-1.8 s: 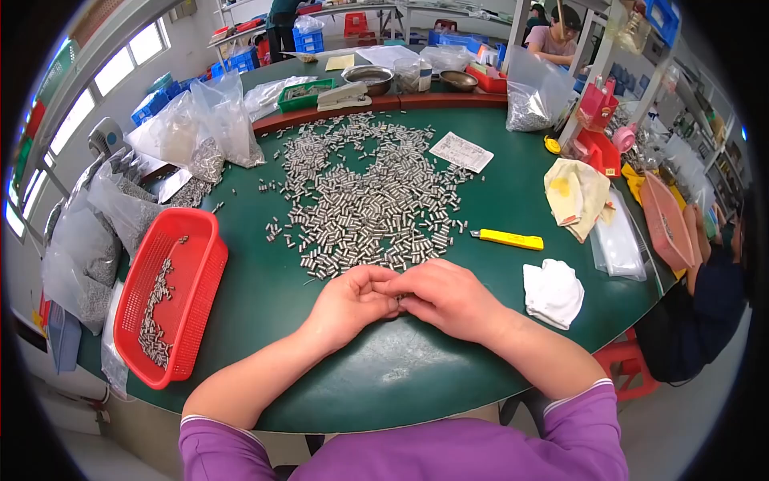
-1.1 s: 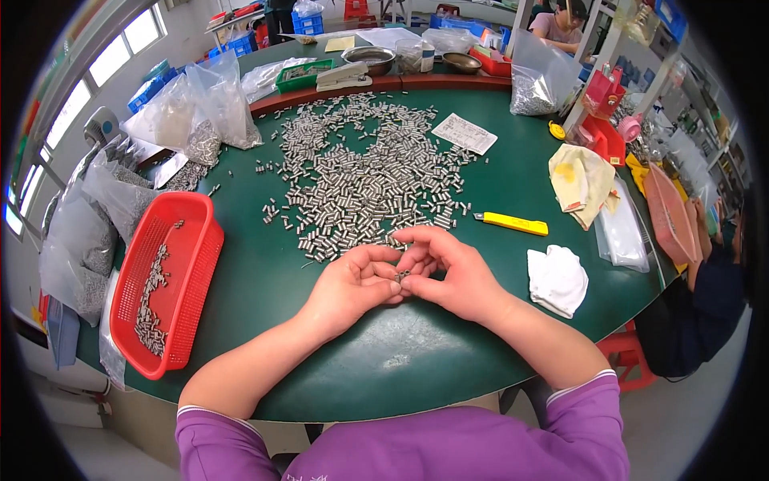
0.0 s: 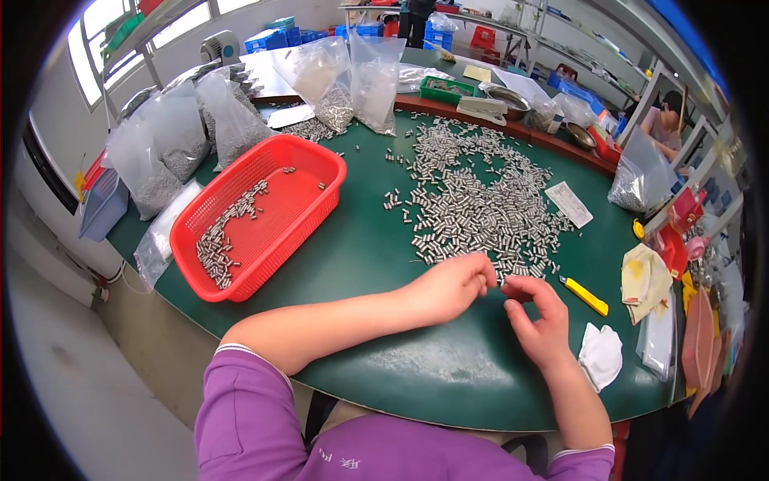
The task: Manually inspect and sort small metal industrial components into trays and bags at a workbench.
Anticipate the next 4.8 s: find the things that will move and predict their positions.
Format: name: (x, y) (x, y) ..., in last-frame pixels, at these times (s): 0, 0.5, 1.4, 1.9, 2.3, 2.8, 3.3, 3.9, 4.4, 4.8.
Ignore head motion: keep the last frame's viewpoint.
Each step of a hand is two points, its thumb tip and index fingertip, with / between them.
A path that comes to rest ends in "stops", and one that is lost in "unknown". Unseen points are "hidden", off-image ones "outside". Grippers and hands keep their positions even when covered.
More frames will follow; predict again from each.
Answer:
left hand: (480, 283)/(490, 282) (480, 305)/(508, 255) (475, 359)/(532, 332) (476, 361)/(530, 332) (479, 360)/(529, 332) (457, 287)/(471, 270) (460, 294)/(491, 265) (459, 295)/(498, 258) (461, 298)/(496, 259) (464, 302)/(501, 264)
right hand: (509, 303)/(510, 280) (495, 315)/(492, 295) (477, 340)/(469, 319) (477, 342)/(468, 320) (477, 339)/(469, 317) (517, 296)/(515, 280) (505, 301)/(503, 287) (497, 303)/(501, 297) (510, 300)/(506, 300) (514, 301)/(508, 303)

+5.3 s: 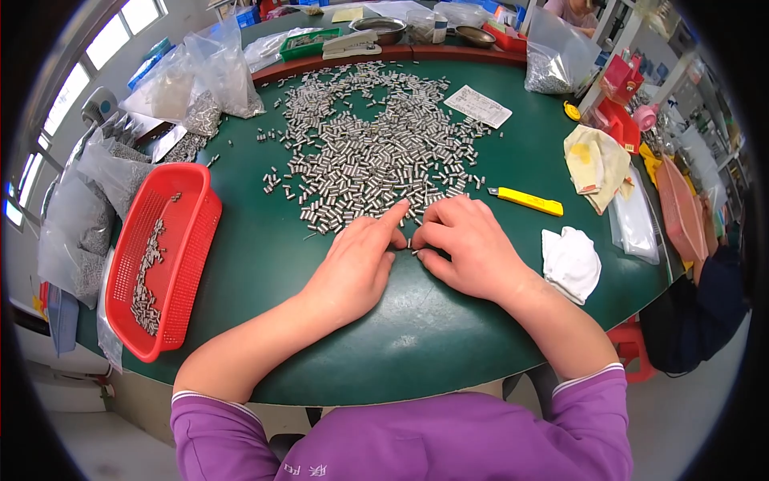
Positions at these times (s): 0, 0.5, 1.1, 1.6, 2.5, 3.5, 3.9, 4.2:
yellow utility knife: (529, 201) (529, 201) (529, 201) (512, 188) (432, 238) (457, 221) stops
small metal sleeve: (415, 251) (409, 248) (404, 245) (397, 232) stops
left hand: (384, 259)/(406, 202) (405, 254)/(398, 241) (400, 246)/(405, 223) (407, 239)/(402, 224) (394, 242)/(387, 228) (392, 243)/(390, 234) (390, 243)/(391, 238) (391, 237)/(394, 239)
right hand: (430, 252)/(429, 246) (417, 255)/(417, 243) (437, 229)/(433, 213) (514, 193)/(511, 176) (440, 244)/(416, 228) stops

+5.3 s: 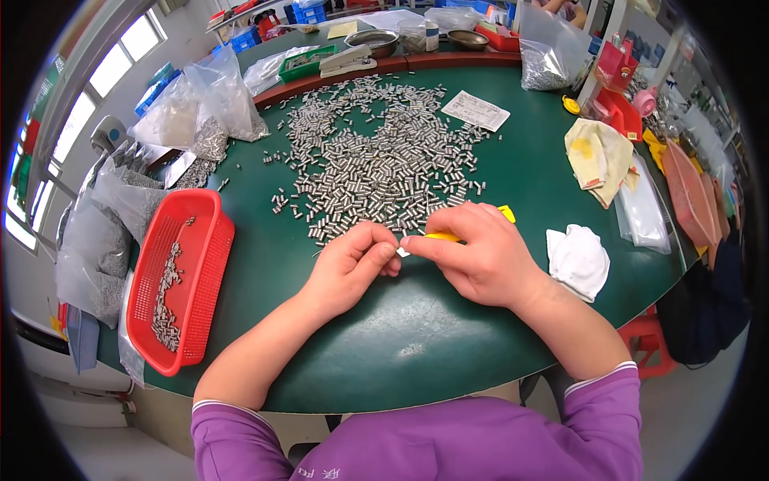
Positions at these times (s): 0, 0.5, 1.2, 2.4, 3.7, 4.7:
yellow utility knife: (452, 236) (443, 235) (448, 272) (430, 247) (457, 205) (513, 211)
left hand: (388, 245)/(395, 248) (380, 230)/(385, 263) (380, 229)/(389, 257) (393, 256)/(388, 210) (380, 230)/(392, 223) (395, 252)/(398, 245)
right hand: (439, 256)/(412, 244) (439, 250)/(419, 218) (440, 264)/(418, 244) (433, 255)/(422, 235) (458, 214)/(450, 191) (454, 238)/(454, 232)

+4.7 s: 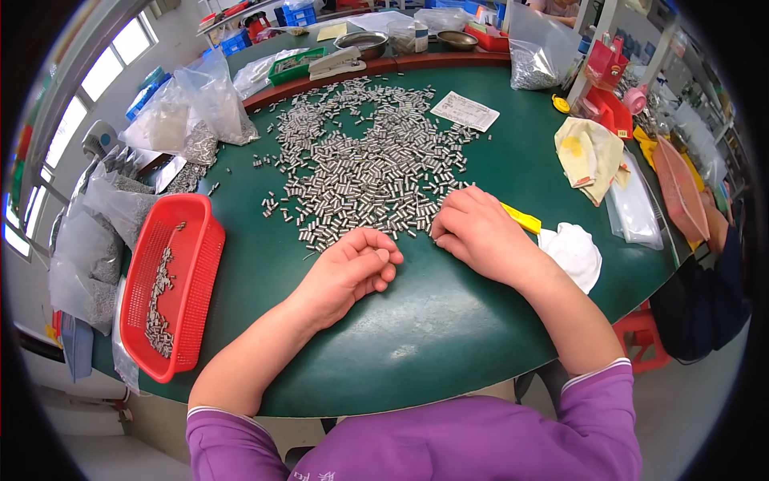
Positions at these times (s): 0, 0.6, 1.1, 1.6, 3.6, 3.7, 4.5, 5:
small metal sleeve: (433, 238) (405, 267) (404, 267) (408, 249) hidden hidden hidden hidden
left hand: (385, 254)/(389, 247) (403, 270)/(407, 258) (403, 269)/(402, 264) (389, 253)/(396, 239) (140, 341)/(137, 324) stops
right hand: (445, 239)/(445, 233) (414, 269)/(414, 260) (414, 271)/(412, 258) (423, 246)/(427, 237) (348, 259)/(318, 246) (285, 235)/(263, 229) (206, 205)/(200, 195) (322, 250)/(320, 242)

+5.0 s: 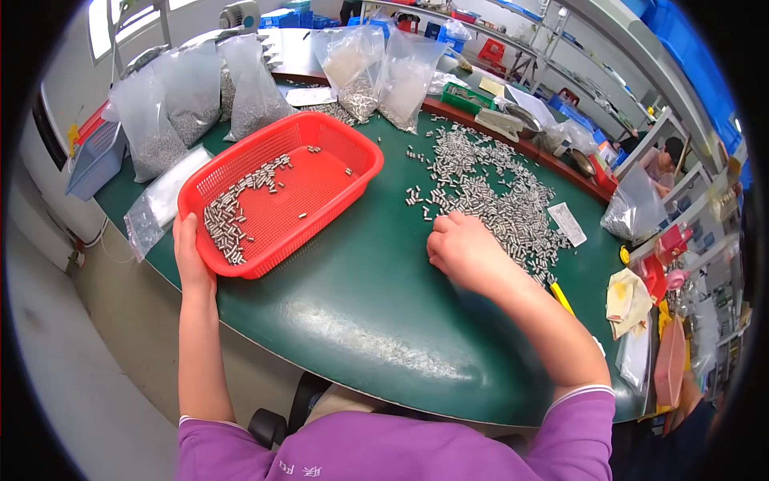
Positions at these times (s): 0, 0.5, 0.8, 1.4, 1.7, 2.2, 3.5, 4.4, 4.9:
yellow utility knife: (561, 298) (561, 298) (570, 290) (583, 276) (582, 283) stops
small metal sleeve: hidden hidden hidden hidden hidden hidden hidden (478, 173) (434, 203)
left hand: (188, 213)/(193, 196) (181, 208)/(188, 195) (177, 204)/(190, 192) (150, 221)/(142, 208) (169, 245)/(160, 226) (175, 254)/(171, 231) (199, 285)/(186, 255) (422, 227)/(420, 221) (425, 228)/(425, 213)
right hand: (434, 259)/(437, 252) (269, 363)/(267, 358) (537, 310)/(546, 279) (575, 288)/(581, 279) (525, 247)/(527, 236) (502, 225)/(504, 220) (261, 210)/(263, 208) (477, 175)/(469, 177) (435, 199)/(430, 203)

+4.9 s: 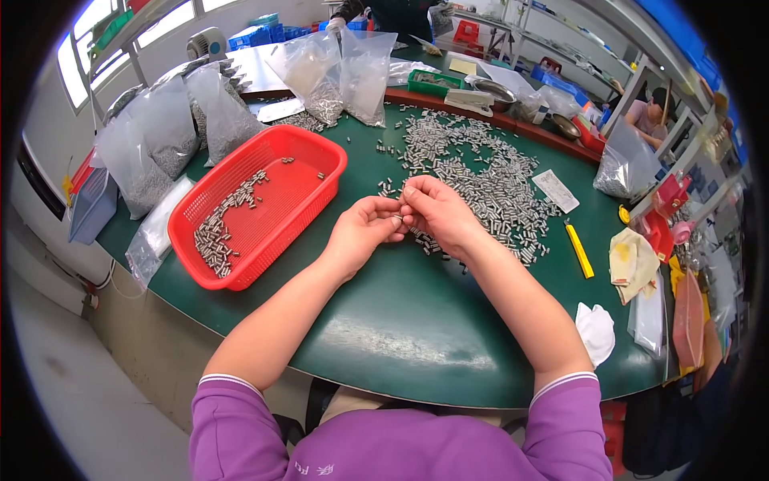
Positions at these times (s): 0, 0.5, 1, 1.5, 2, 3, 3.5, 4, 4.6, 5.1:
small metal sleeve: (405, 192) (436, 153) hidden hidden hidden hidden hidden hidden hidden hidden
left hand: (400, 218)/(400, 204) (393, 215)/(392, 210) (389, 222)/(390, 218) (394, 221)/(398, 218) (397, 225)/(401, 221) (405, 230)/(407, 225) (399, 236)/(403, 232) (414, 231)/(418, 218) (428, 254)/(427, 247) (421, 243)/(423, 239)
right hand: (405, 187)/(401, 193) (437, 152)/(433, 155) (292, 239)/(281, 212) (477, 194)/(480, 193) (450, 188)/(447, 185) (338, 156)/(339, 149) (379, 152)/(368, 144) (312, 237)/(286, 219) (231, 272)/(224, 270) (232, 252)/(230, 245)

